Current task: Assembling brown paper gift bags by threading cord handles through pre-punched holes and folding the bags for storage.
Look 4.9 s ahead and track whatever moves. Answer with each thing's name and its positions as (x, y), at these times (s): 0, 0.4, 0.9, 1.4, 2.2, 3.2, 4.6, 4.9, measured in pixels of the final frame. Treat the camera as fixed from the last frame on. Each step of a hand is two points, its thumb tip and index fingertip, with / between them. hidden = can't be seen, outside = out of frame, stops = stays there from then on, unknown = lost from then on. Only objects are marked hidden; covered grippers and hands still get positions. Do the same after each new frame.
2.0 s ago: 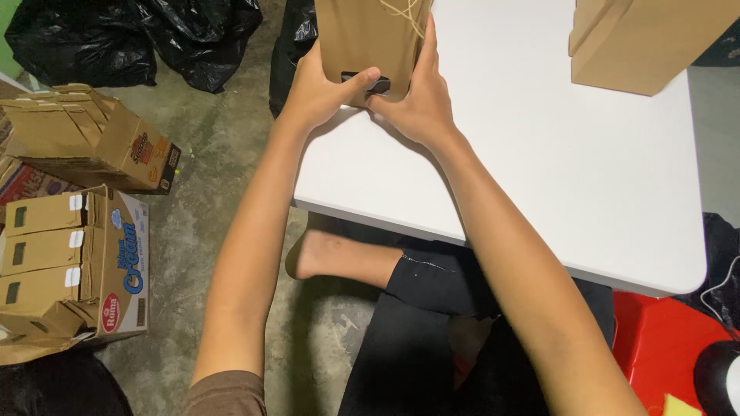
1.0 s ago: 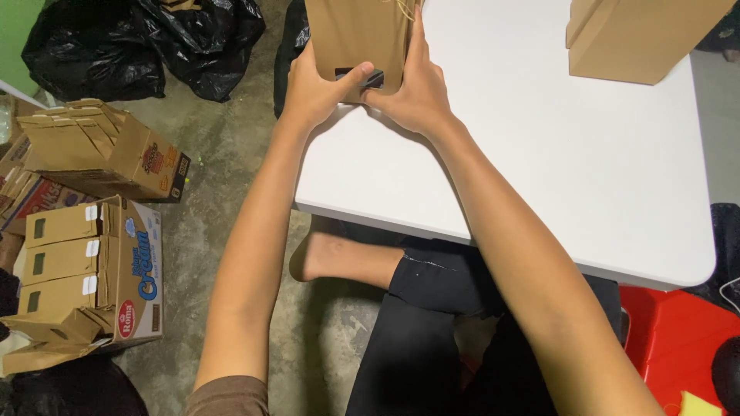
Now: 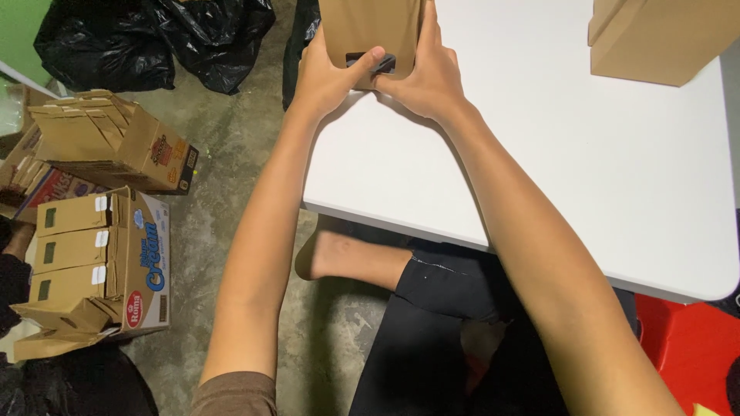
brown paper gift bag with window and cord: (659, 32) (659, 32) (659, 32) (659, 32) (659, 32) (659, 32) (630, 53) (582, 59)
left hand: (384, 49)/(355, 20) (383, 47)/(355, 18) (383, 47)/(356, 14) (386, 53)/(352, 10) (295, 14)/outside (598, 84)/(581, 29) (615, 17)/(657, 37) (579, 25)/(583, 23)
right hand: (377, 77)/outside (377, 75)/outside (376, 74)/outside (372, 81)/outside (465, 166)/(478, 125) outside (676, 47)/(716, 21) (725, 40)/(655, 71)

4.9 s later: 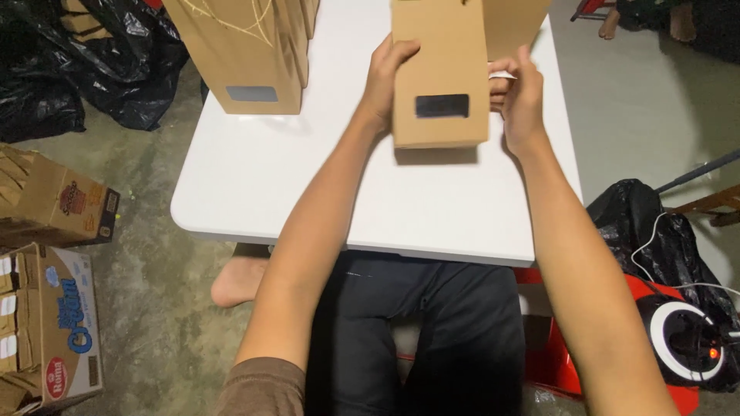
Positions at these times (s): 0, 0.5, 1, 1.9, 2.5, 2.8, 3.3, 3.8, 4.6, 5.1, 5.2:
brown paper gift bag with window and cord: (439, 69) (435, 109) (444, 121) (439, 137) (426, 135) (427, 133) (431, 131) (437, 154) (487, 214) (468, 97) (460, 89)
left hand: (416, 43)/(423, 40) (426, 46)/(445, 67) (435, 57)/(442, 79) (427, 73)/(402, 91) (415, 58)/(405, 84) (419, 55)/(420, 90) (421, 61)/(419, 90) (429, 85)/(448, 100) (509, 115)/(538, 145) (401, 24)/(434, 48) (380, 18)/(385, 61)
right hand: (523, 48)/(488, 75) (486, 72)/(497, 95) (478, 70)/(482, 64) (469, 83)/(472, 92) (457, 95)/(456, 96) (466, 87)/(470, 92) (483, 73)/(466, 87) (491, 61)/(480, 71) (496, 58)/(482, 61) (525, 33)/(524, 77) (530, 35)/(492, 49)

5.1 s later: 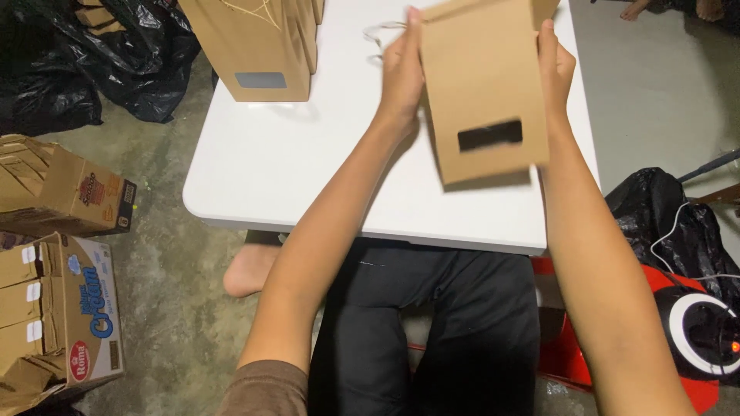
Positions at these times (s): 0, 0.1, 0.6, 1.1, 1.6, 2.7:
brown paper gift bag with window and cord: (483, 88) (475, 79) (465, 89) (454, 122) (448, 138) (448, 139)
left hand: (414, 12)/(448, 37) (391, 5)/(396, 52) (415, 12)/(401, 57) (444, 31)/(436, 71) (442, 69)/(417, 95) (444, 70)/(418, 94)
right hand: (545, 18)/(543, 66) (551, 21)/(509, 36) (522, 51)/(503, 27) (498, 50)/(487, 35) (467, 77)/(470, 80) (473, 67)/(473, 70)

